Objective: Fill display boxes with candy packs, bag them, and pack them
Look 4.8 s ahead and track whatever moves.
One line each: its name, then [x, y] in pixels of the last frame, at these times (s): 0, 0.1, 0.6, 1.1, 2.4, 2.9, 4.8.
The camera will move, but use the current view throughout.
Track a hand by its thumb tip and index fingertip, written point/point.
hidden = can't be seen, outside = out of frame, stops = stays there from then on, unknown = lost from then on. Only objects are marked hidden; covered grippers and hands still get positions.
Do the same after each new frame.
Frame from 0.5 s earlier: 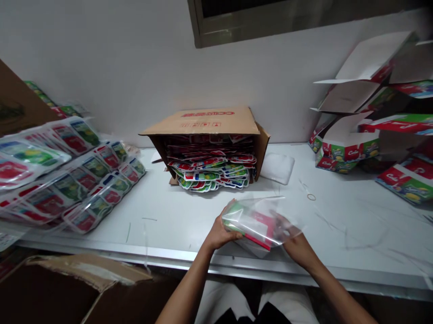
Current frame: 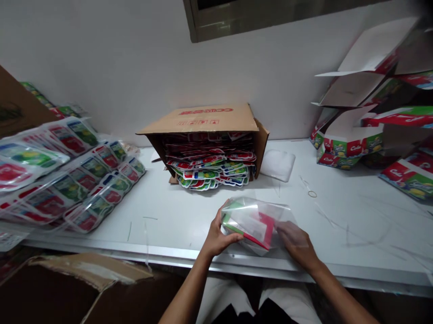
clear plastic bag: [260, 224] [261, 225] [249, 227] [261, 235] [285, 265] [278, 259] [253, 230]
left hand: [242, 236]/[228, 202] [244, 236]/[227, 202] [248, 236]/[213, 212] [251, 245]/[221, 232] [277, 261]/[269, 254] [230, 244]/[224, 234] [229, 243]/[227, 203]
right hand: [282, 231]/[273, 227] [281, 231]/[272, 226] [286, 235]/[278, 230] [283, 233]/[275, 229] [282, 233]/[275, 231] [276, 222]/[269, 220] [264, 254]/[271, 217]

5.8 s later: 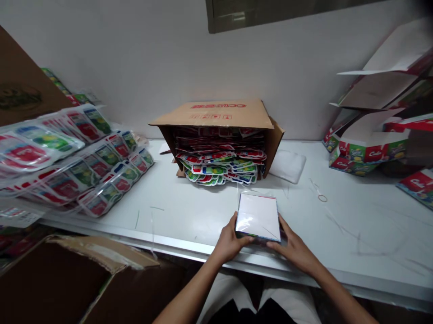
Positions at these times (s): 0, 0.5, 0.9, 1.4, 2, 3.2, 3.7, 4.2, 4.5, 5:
clear plastic bag: [258, 221] [258, 226] [258, 227] [256, 224] [257, 229] [257, 233] [257, 231] [259, 228] [259, 225] [254, 219]
thin adhesive backing strip: hidden hidden hidden hidden [259, 269] [240, 269] hidden hidden hidden hidden
right hand: [270, 242]/[276, 212] [278, 237]/[277, 227] [274, 235]/[275, 229] [277, 233]/[279, 235] [283, 257]/[284, 261] [232, 273]/[232, 278] unknown

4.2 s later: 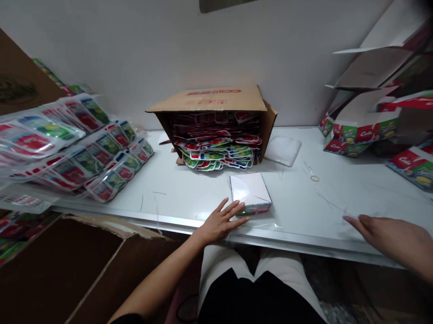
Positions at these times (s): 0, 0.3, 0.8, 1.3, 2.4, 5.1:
closed red and green candy display box: [250, 193] [250, 193] [247, 193] [246, 197] [245, 198] outside
clear plastic bag: [252, 202] [252, 201] [247, 195] [246, 199] [244, 199] outside
left hand: [231, 223]/[247, 219] [236, 225]/[243, 219] [237, 224]/[243, 216] [236, 222]/[244, 216] [223, 205]/[222, 201] unknown

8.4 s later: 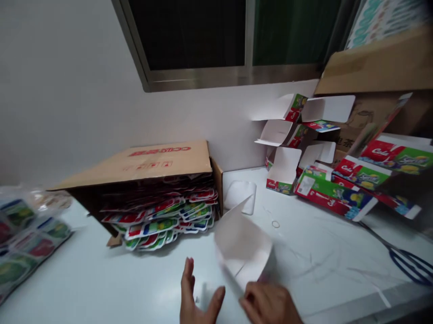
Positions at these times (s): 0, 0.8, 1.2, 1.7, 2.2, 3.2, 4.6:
open empty display box with white lid: [244, 248] [120, 320] outside stops
stack of candy packs: hidden hidden hidden [216, 243] [212, 308] outside outside
small pile of candy packs: hidden hidden hidden [215, 227] [222, 257] stops
right hand: [246, 294]/[249, 299] [206, 236]/[205, 235] [207, 208]/[202, 203] [227, 258]/[219, 251] [233, 315]/[221, 317] [230, 304]/[216, 308] [229, 306]/[217, 304]

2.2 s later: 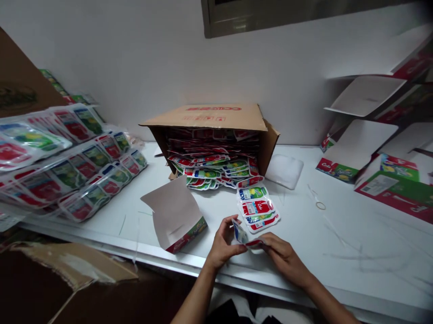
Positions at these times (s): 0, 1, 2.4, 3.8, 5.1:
stack of candy packs: [248, 237] [242, 247] [241, 245] [244, 252] [242, 242]
left hand: [246, 248]/[239, 217] [238, 247]/[231, 232] [238, 254]/[232, 243] [240, 258]/[238, 246] [240, 251]/[222, 222]
right hand: [265, 247]/[254, 245] [264, 240]/[249, 239] [262, 241]/[250, 237] [262, 224]/[256, 221] [258, 262]/[254, 221]

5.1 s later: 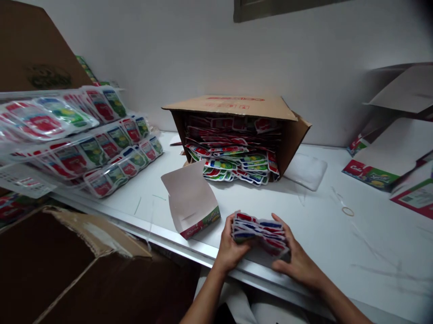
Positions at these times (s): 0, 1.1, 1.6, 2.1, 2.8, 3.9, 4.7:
stack of candy packs: [259, 234] [261, 242] [257, 237] [259, 244] [258, 242] [261, 234] [266, 222]
small bunch of candy packs: hidden hidden hidden [249, 173] [261, 194] hidden hidden
left hand: [257, 243]/[238, 212] [252, 255]/[253, 237] [250, 249]/[245, 228] [253, 255]/[253, 236] [251, 254]/[252, 235] [254, 252]/[249, 225] [265, 245]/[252, 214]
right hand: [280, 257]/[273, 215] [281, 173]/[277, 172] [260, 224]/[258, 229] [253, 168]/[250, 160] [275, 207]/[269, 205] [275, 218]/[268, 222] [271, 241]/[270, 215]

